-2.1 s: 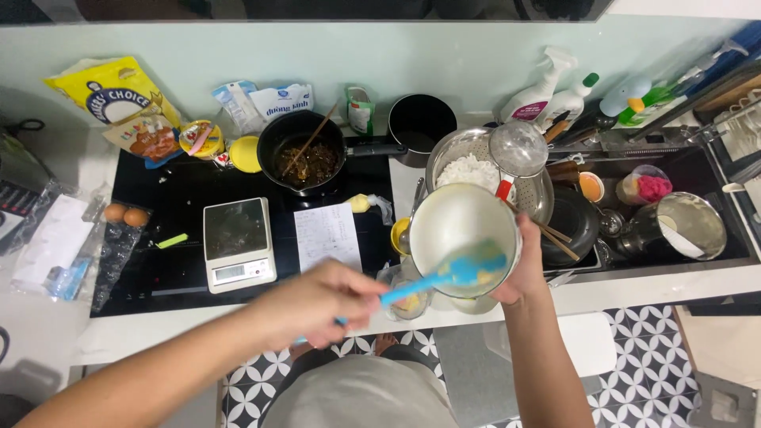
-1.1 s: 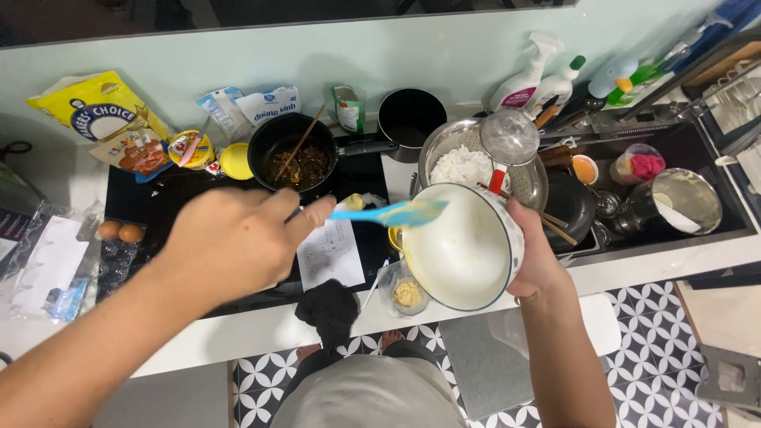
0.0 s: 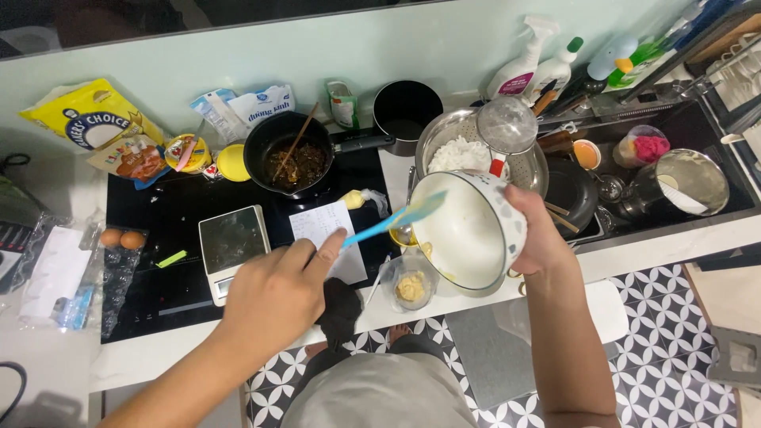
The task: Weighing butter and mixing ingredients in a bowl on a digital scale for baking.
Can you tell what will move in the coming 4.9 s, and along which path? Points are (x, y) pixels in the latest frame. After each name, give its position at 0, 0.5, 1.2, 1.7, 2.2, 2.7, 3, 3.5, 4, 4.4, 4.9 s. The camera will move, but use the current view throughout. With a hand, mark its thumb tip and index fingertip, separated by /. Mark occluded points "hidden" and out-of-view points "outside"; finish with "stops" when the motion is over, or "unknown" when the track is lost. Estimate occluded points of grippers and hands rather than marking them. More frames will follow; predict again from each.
white patterned ceramic bowl: (468, 231) (519, 212) (471, 248) (467, 226) (478, 220) (482, 219) (485, 218) (467, 235) (497, 213) (521, 229) (500, 222)
blue silicone spatula: (375, 228) (381, 299) (386, 253) (390, 271) (393, 276) (388, 264) (395, 284) (379, 230) (389, 286) (381, 301) (378, 300)
left hand: (314, 280)/(343, 239) (344, 331)/(362, 299) (343, 269)/(362, 246) (339, 289)/(358, 264) (354, 321)/(374, 276) (354, 295)/(362, 284) (361, 308)/(369, 293) (317, 280)/(345, 236) (357, 321)/(363, 298) (344, 328)/(360, 300) (347, 327)/(358, 304)
right hand: (514, 189)/(473, 189) (596, 198)/(529, 178) (510, 242)/(479, 221) (489, 239)/(469, 189) (535, 209)/(492, 186) (542, 201)/(491, 184) (548, 200)/(492, 183) (510, 210)/(474, 214) (527, 205)/(500, 194) (567, 226)/(530, 212) (554, 223)/(515, 199)

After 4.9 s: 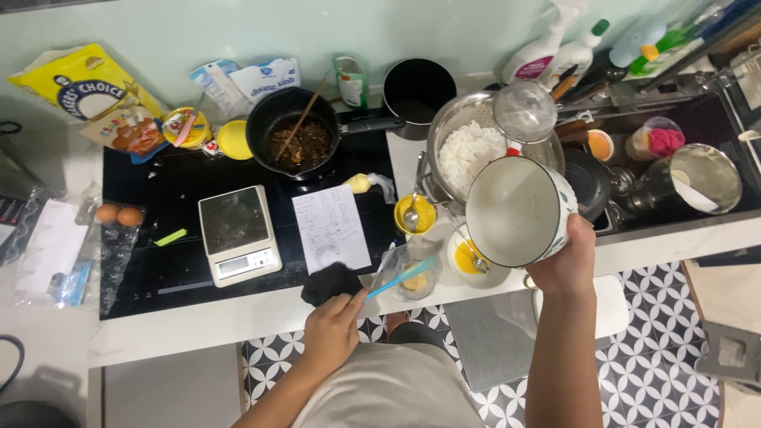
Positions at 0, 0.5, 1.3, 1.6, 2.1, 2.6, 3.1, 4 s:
white patterned ceramic bowl: (518, 212) (303, 216) (222, 211) stops
blue silicone spatula: (385, 287) (218, 253) (198, 228) (184, 237) stops
clear piping bag with yellow batter: (413, 273) (413, 273) (413, 273) (413, 273) (411, 280) (411, 278) (418, 269) (331, 227)
left hand: (353, 312)/(365, 290) (216, 286)/(206, 266) (166, 245)/(176, 224) (218, 251)/(213, 237) (389, 319)/(393, 319) (395, 305)/(397, 304) (391, 283)/(387, 280) (288, 268)/(280, 254)
right hand: (575, 214)/(533, 189) (341, 213)/(326, 207) (259, 234)/(272, 216) (331, 299)/(329, 293) (438, 261)/(438, 250) (423, 244)/(424, 238) (465, 235)/(466, 231) (375, 236)/(387, 204)

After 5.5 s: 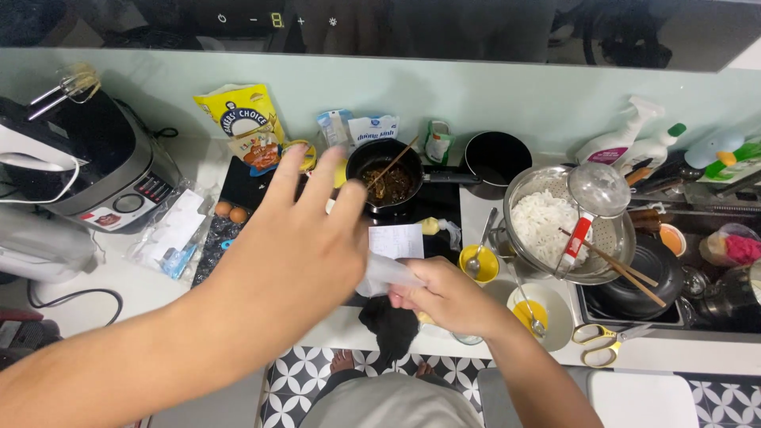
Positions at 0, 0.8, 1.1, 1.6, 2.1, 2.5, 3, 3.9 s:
clear piping bag with yellow batter: (398, 279) (400, 322) (401, 343) (413, 314) (399, 316) (392, 345) (395, 329) (390, 343)
left hand: (360, 281)/(357, 235) (358, 427)/(356, 410) (400, 321)/(392, 316) (413, 326)/(404, 323) (378, 332)/(376, 313) (382, 352)/(389, 330) (385, 344)/(387, 321) (386, 332)/(369, 319)
right hand: (397, 290)/(390, 293) outside (384, 321)/(392, 273) (419, 313)/(422, 299) (390, 316)/(394, 311) (396, 326)/(392, 329) (400, 319)/(395, 312) (393, 327)/(390, 320)

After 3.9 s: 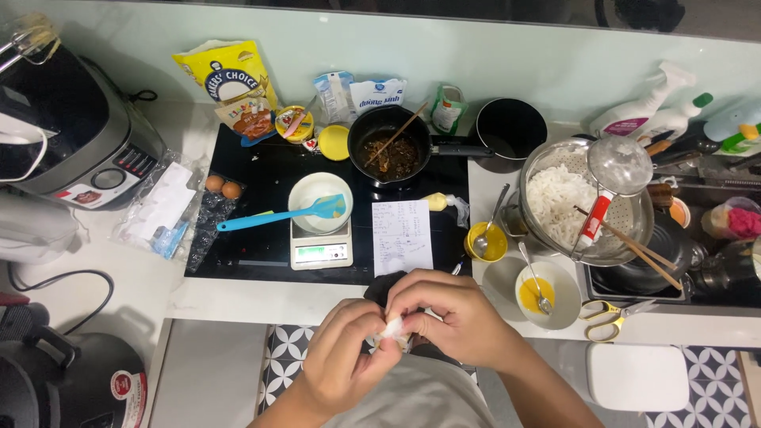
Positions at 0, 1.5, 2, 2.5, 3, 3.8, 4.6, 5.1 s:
blue silicone spatula: (283, 215) (283, 215) (283, 215) (283, 215) (258, 228) (204, 186) (198, 186) (207, 191)
clear piping bag with yellow batter: (392, 333) hidden (458, 164) stops
black cloth: (383, 288) (383, 288) (413, 273) (401, 280) (401, 280) (401, 280) (401, 280) (398, 272)
left hand: (394, 331)/(378, 319) (461, 218)/(456, 199) (413, 294)/(401, 264) (311, 252)/(316, 237) (240, 254)/(244, 234) (194, 205)/(193, 193) (199, 215)/(200, 201) (313, 271)/(317, 263)
right hand: (401, 324)/(397, 317) (601, 172)/(523, 150) (461, 226)/(404, 217) (312, 237)/(342, 162) (299, 237)/(323, 165) (325, 287)/(326, 276) (330, 282)/(336, 265) (424, 285)/(427, 274)

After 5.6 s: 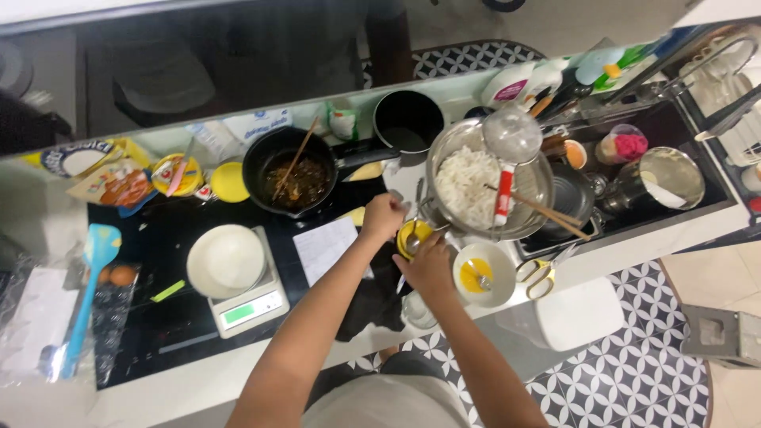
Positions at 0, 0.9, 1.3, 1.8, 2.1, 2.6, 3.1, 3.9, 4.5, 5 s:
yellow butter tub: (415, 239) (379, 307) (350, 329) (355, 339) (353, 320) (357, 309) (362, 305) (363, 305) (361, 311) (370, 295)
metal spoon: (415, 222) (371, 333) (338, 339) (341, 348) (331, 335) (316, 309) (318, 297) (360, 330) (307, 314) (353, 327)
left hand: (406, 208)/(401, 211) (349, 367)/(353, 342) (310, 381)/(318, 355) (308, 389)/(318, 360) (301, 380)/(316, 338) (286, 368)/(298, 322) (286, 388)/(301, 326) (326, 415)/(339, 351) (258, 395)/(277, 330) (307, 405)/(333, 345)
right hand: (395, 258)/(439, 231) (390, 344)/(377, 273) (360, 364)/(347, 301) (356, 376)/(357, 309) (357, 355)/(355, 296) (373, 282)/(342, 275) (379, 259)/(337, 274) (382, 263)/(339, 271) (376, 273)/(334, 268) (372, 251)/(350, 271)

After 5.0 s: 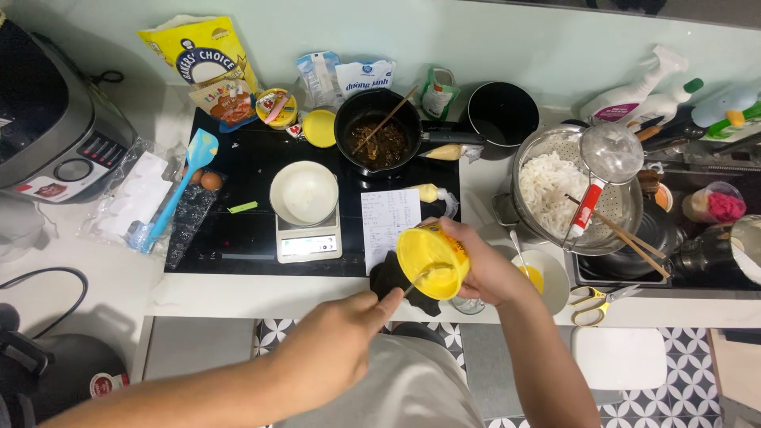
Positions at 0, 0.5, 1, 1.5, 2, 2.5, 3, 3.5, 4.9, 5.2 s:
black cloth: (392, 281) (392, 281) (392, 281) (392, 281) (392, 281) (392, 281) (392, 281) (392, 281) (379, 267) (382, 267)
yellow butter tub: (433, 262) (430, 249) (423, 254) (427, 261) (433, 260) (450, 260) (441, 262) (459, 216) (454, 235) (454, 235)
metal spoon: (415, 283) (366, 261) (386, 275) (385, 249) (416, 279) (421, 251) (421, 280) (389, 260) (283, 251) (288, 246)
left hand: (358, 338)/(396, 292) (335, 287)/(356, 266) (337, 328)/(372, 279) (335, 314)/(363, 262) (362, 337)/(399, 287) (370, 331)/(396, 269) (369, 350)/(398, 294) (360, 292)/(378, 271) (270, 284)/(277, 263) (275, 277)/(282, 257)
right hand: (447, 220)/(418, 235) (462, 219)/(418, 218) (447, 226)/(413, 216) (458, 222)/(417, 234) (455, 217)/(429, 239) (508, 230)/(452, 214) (483, 234)/(441, 221) (498, 202)/(466, 190) (391, 300)/(389, 298) (399, 291)/(394, 286)

